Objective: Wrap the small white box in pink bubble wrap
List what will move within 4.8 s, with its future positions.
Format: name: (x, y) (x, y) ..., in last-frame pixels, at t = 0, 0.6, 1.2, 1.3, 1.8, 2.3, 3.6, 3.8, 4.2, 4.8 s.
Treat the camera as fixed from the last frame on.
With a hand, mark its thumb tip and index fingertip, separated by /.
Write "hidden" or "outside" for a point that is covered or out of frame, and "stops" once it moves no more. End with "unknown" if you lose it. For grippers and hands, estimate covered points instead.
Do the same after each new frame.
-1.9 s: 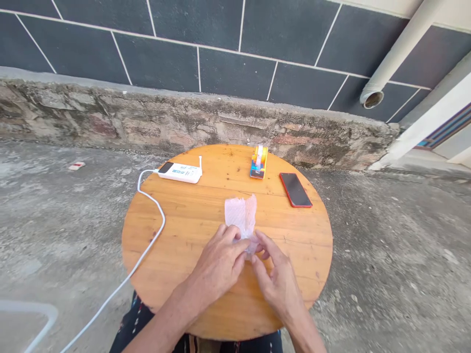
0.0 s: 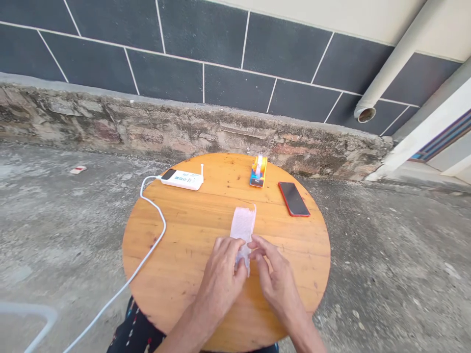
pink bubble wrap sheet: (242, 233) (242, 233) (241, 233) (241, 232) (243, 229) (241, 229) (242, 235) (243, 233) (242, 233) (234, 244)
small white box: (241, 254) hidden hidden hidden hidden hidden hidden hidden hidden (231, 264)
left hand: (237, 260)/(248, 249) (236, 259)/(244, 265) (235, 259)/(243, 266) (236, 259)/(245, 261) (239, 258)/(250, 257) (237, 259)/(247, 250) (238, 256)/(246, 260) (237, 255)/(246, 258) (235, 258)/(248, 257) (226, 263)/(238, 257)
right hand: (260, 256)/(252, 237) (256, 240)/(247, 242) (262, 240)/(253, 235) (265, 242)/(255, 233) (257, 244)/(249, 244) (249, 241)/(242, 244) (263, 261)/(251, 246) (249, 275)/(243, 253) (248, 268)/(239, 253) (250, 277)/(233, 262)

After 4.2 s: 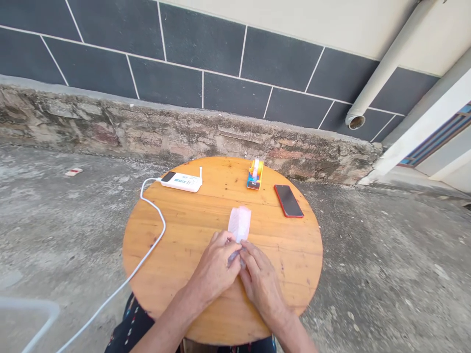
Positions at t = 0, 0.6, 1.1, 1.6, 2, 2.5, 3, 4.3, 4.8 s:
pink bubble wrap sheet: (239, 232) (232, 242) (232, 244) (233, 246) (233, 245) (231, 247) (232, 246) (229, 244) (228, 248)
left hand: (233, 255)/(244, 254) (224, 260)/(236, 254) (223, 251)/(234, 248) (226, 250)/(243, 242) (224, 249)/(237, 245) (221, 246)/(232, 244) (223, 249)/(238, 251) (219, 239)/(229, 244) (225, 234)/(225, 243)
right hand: (245, 265)/(237, 251) (247, 273)/(230, 259) (246, 272)/(229, 259) (245, 271)/(229, 259) (248, 272)/(230, 259) (249, 273)/(230, 261) (247, 272)/(230, 258) (235, 257)/(224, 245) (238, 263)/(225, 249)

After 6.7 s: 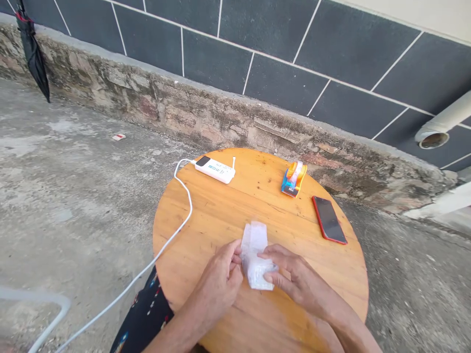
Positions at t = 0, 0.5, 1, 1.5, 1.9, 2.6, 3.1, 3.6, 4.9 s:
pink bubble wrap sheet: (255, 256) (255, 263) (258, 265) (259, 265) (260, 262) (261, 260) (265, 256) (266, 252) (259, 262)
small white box: (260, 272) (257, 280) (258, 283) (258, 283) (260, 280) (262, 272) (266, 268) (266, 258) (261, 272)
left hand: (235, 268)/(245, 244) (236, 262)/(245, 247) (238, 265)/(248, 251) (245, 267)/(255, 248) (244, 266)/(264, 251) (251, 262)/(266, 266) (252, 285)/(269, 251) (263, 270)/(271, 252) (254, 248)/(249, 255)
right hand: (268, 274)/(256, 258) (274, 295)/(260, 272) (275, 301)/(262, 276) (273, 299)/(263, 273) (270, 291)/(260, 265) (269, 272)/(256, 262) (274, 265)/(259, 262) (267, 278)/(262, 251) (269, 293)/(265, 268)

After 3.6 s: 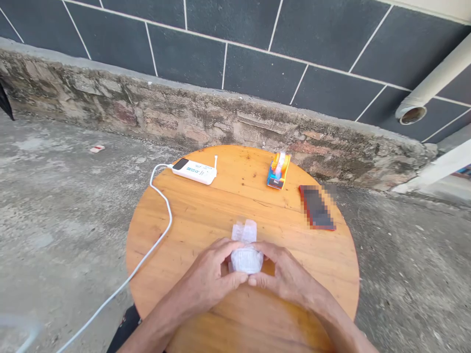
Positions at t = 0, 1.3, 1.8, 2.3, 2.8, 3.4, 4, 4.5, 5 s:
pink bubble wrap sheet: (246, 253) (242, 264) (243, 258) (242, 251) (244, 250) (243, 252) (240, 255) (239, 270) (237, 280)
small white box: (247, 260) (243, 275) (243, 265) (243, 257) (245, 257) (244, 258) (241, 257) (239, 273) (236, 283)
left hand: (244, 273)/(252, 252) (237, 249)/(232, 258) (237, 247)/(230, 254) (224, 237)/(228, 243) (237, 252)/(241, 247) (240, 260)/(242, 249) (235, 244)/(237, 254) (232, 260)/(238, 248) (231, 275)/(237, 260)
right hand: (247, 282)/(242, 253) (252, 296)/(247, 270) (250, 282)/(241, 255) (246, 257)/(242, 248) (248, 257)/(253, 229) (251, 261)/(246, 242) (245, 247)/(236, 245) (244, 266)/(245, 263) (260, 263)/(248, 257)

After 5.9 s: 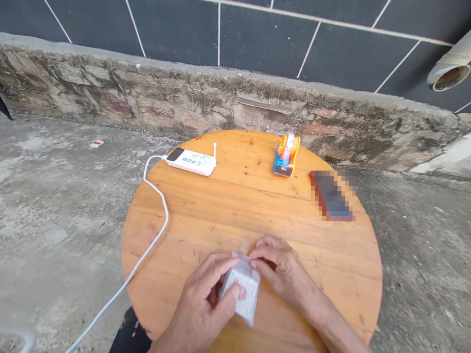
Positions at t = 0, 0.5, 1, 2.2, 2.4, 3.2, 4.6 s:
right hand: (252, 259)/(249, 268) (250, 260)/(244, 266) (247, 262)/(239, 272) (252, 237)/(251, 245) (255, 240)/(252, 247) (255, 261)/(247, 260) (271, 278)/(261, 253)

